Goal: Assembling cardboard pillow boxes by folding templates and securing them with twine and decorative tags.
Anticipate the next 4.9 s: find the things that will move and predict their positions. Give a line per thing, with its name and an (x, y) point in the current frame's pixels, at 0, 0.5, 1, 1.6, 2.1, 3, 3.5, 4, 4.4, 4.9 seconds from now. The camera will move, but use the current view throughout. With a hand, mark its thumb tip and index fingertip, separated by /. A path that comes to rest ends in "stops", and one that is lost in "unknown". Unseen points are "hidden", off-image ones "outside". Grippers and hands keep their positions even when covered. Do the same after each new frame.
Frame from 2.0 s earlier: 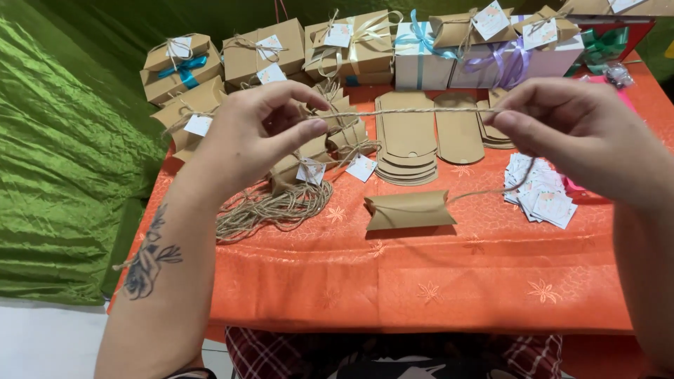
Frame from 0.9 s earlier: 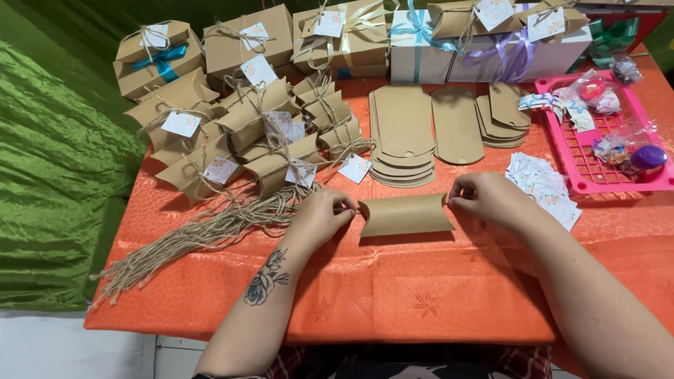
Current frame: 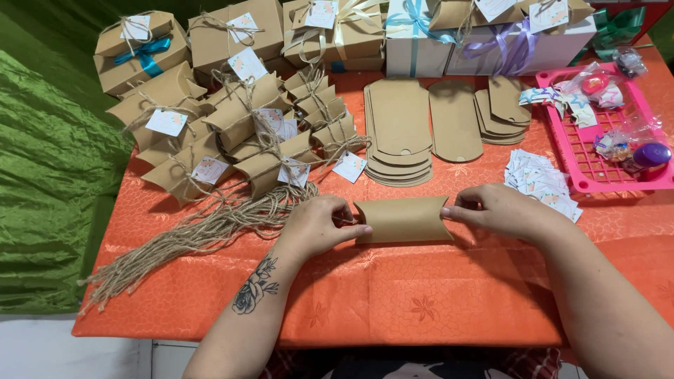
length of jute twine: (352, 222) (357, 217) (400, 234) (407, 254) (406, 204) (416, 128) (401, 133) (408, 166) (404, 166) (402, 190)
left hand: (367, 231)/(349, 223) (360, 215)/(361, 197) (390, 194)/(414, 179) (406, 243)/(393, 239) (375, 169)/(390, 159) (412, 130)/(411, 127) (386, 114)/(392, 126) (400, 164)/(402, 182) (375, 140)/(389, 142) (326, 194)/(323, 202)
right hand: (445, 211)/(463, 225) (446, 210)/(441, 201) (433, 191)/(407, 187) (427, 241)/(429, 236) (422, 253)/(419, 253) (433, 130)/(424, 133) (430, 146)/(414, 139) (416, 170)/(416, 163) (441, 171)/(457, 185) (502, 183)/(527, 201)

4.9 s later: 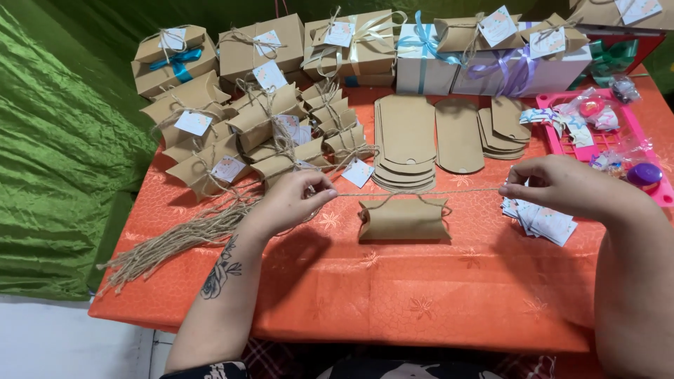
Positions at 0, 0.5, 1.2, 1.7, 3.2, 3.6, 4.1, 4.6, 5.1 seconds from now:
length of jute twine: (406, 194) (406, 212) (403, 213) (435, 200) (416, 209) (414, 210) stops
white floral gift tag: hidden hidden hidden hidden hidden hidden hidden (532, 194) (493, 178)
left hand: (336, 193)/(333, 200) (315, 214)/(311, 222) (359, 202)/(352, 176) (442, 204)/(449, 194) (407, 184)/(415, 171) (408, 183)/(420, 177) (409, 184)/(419, 172) (410, 185)/(419, 171) (408, 183)/(415, 179)
right hand: (501, 192)/(523, 210) (525, 205)/(545, 217) (497, 197)/(515, 216) (518, 207)/(523, 204) (537, 208)/(538, 187) (538, 187)/(540, 184) (526, 208)/(533, 193) (527, 208)/(535, 183) (503, 171)/(493, 161)

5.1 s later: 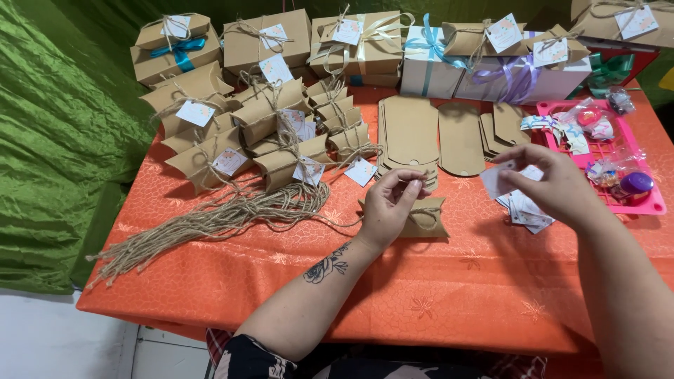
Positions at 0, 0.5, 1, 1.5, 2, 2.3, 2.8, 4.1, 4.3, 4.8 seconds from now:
white floral gift tag: (498, 180) (447, 193) (452, 200) (454, 202) (453, 197) (450, 198) (449, 196) (450, 209) (449, 209) (437, 215)
left hand: (417, 181)/(423, 177) (413, 176)/(422, 165) (427, 184)/(431, 183) (437, 194)/(439, 194) (441, 195)/(444, 190) (439, 197)/(439, 192) (436, 196)/(437, 192) (432, 201)/(426, 202) (433, 203)/(426, 204) (413, 195)/(405, 195)
right hand: (508, 174)/(498, 164) (447, 195)/(450, 180) (453, 201)/(455, 185) (449, 202)/(453, 192) (453, 194)/(463, 191) (452, 194)/(452, 191) (449, 194)/(442, 189) (508, 167)/(509, 165) (505, 171)/(507, 169) (461, 192)/(462, 189)

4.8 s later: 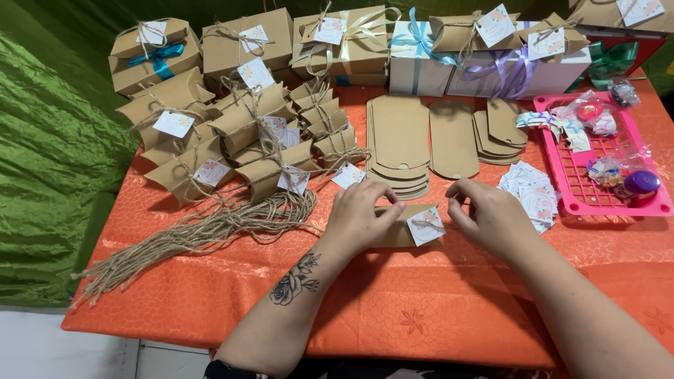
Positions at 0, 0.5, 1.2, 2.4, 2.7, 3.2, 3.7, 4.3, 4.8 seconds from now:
length of jute twine: (409, 219) (394, 222) (396, 217) (397, 223) (399, 222) (402, 220) (401, 214) stops
white floral gift tag: (425, 226) (419, 233) (422, 222) (423, 235) (423, 234) (414, 225) (418, 236) (425, 242) (420, 238)
left hand: (400, 206)/(393, 206) (368, 219)/(366, 218) (374, 217)/(371, 213) (370, 220)/(386, 220) (367, 221)/(384, 224) (369, 221)/(387, 224) (395, 210)/(406, 198) (400, 209)/(399, 205) (398, 213)/(398, 214)
right hand: (452, 200)/(453, 197) (426, 238)/(435, 231) (436, 220)/(441, 219) (440, 222)/(432, 210) (438, 218)/(450, 225) (432, 198)/(420, 208) (408, 217)/(397, 215) (413, 216)/(405, 225) (414, 214)/(409, 225)

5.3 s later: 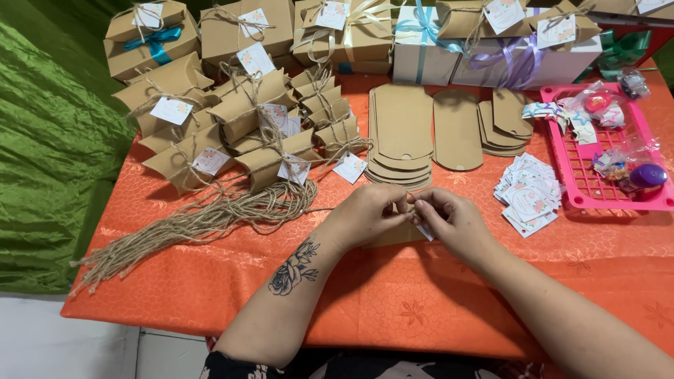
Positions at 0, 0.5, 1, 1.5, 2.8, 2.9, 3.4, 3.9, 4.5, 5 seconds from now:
kraft cardboard pillow box: (398, 227) (401, 226) (400, 225) (403, 224) (402, 220) (402, 220) (404, 226) (400, 226) (406, 220) (303, 89)
length of jute twine: (411, 204) (416, 206) (409, 209) (410, 209) (403, 214) (405, 216) (407, 223) (405, 221) (405, 219) (280, 89)
white floral gift tag: (424, 230) (425, 225) (426, 221) (427, 217) (424, 209) (426, 211) (426, 215) (421, 207) (421, 208) (316, 93)
left hand: (406, 216)/(404, 214) (408, 215)/(414, 212) (408, 214)/(408, 213) (402, 215)/(407, 210) (379, 198)/(378, 196) (380, 198)/(379, 196) (381, 194)/(380, 193) (376, 192)/(373, 185) (386, 238)/(383, 209) (300, 131)/(260, 105)
right hand: (418, 204)/(406, 204) (425, 204)/(417, 194) (423, 216)/(415, 213) (415, 216)/(418, 212) (427, 236)/(440, 238) (431, 243)/(445, 247) (432, 252)/(446, 262) (429, 234)/(447, 248) (429, 213)/(432, 189) (431, 193)/(438, 165)

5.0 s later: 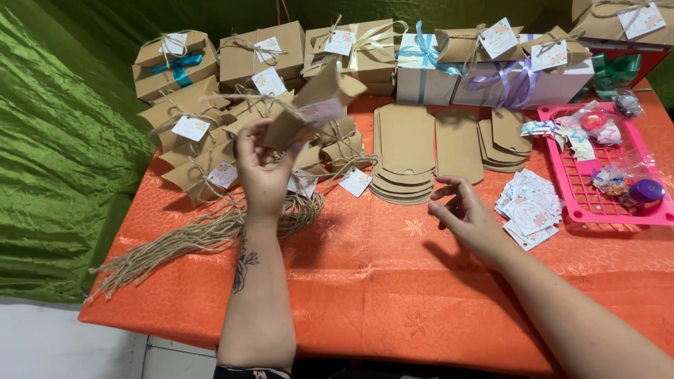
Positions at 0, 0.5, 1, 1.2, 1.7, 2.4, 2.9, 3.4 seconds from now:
kraft cardboard pillow box: (311, 108) (268, 136) (273, 141) stops
length of jute twine: (290, 108) (274, 126) (277, 130) stops
white floral gift tag: (322, 112) (294, 127) (297, 132) stops
left hand: (307, 146)/(272, 123) (256, 144)/(220, 129) (259, 146)/(232, 130) (259, 147)/(237, 130) (276, 141)/(275, 143) (394, 200)/(395, 188) stops
right hand: (431, 205)/(438, 179) (428, 210)/(435, 184) (427, 212)/(432, 187) (426, 213)/(431, 188) (426, 213)/(430, 189) (476, 185)/(481, 163) (452, 188)/(466, 168) (447, 181)/(466, 174)

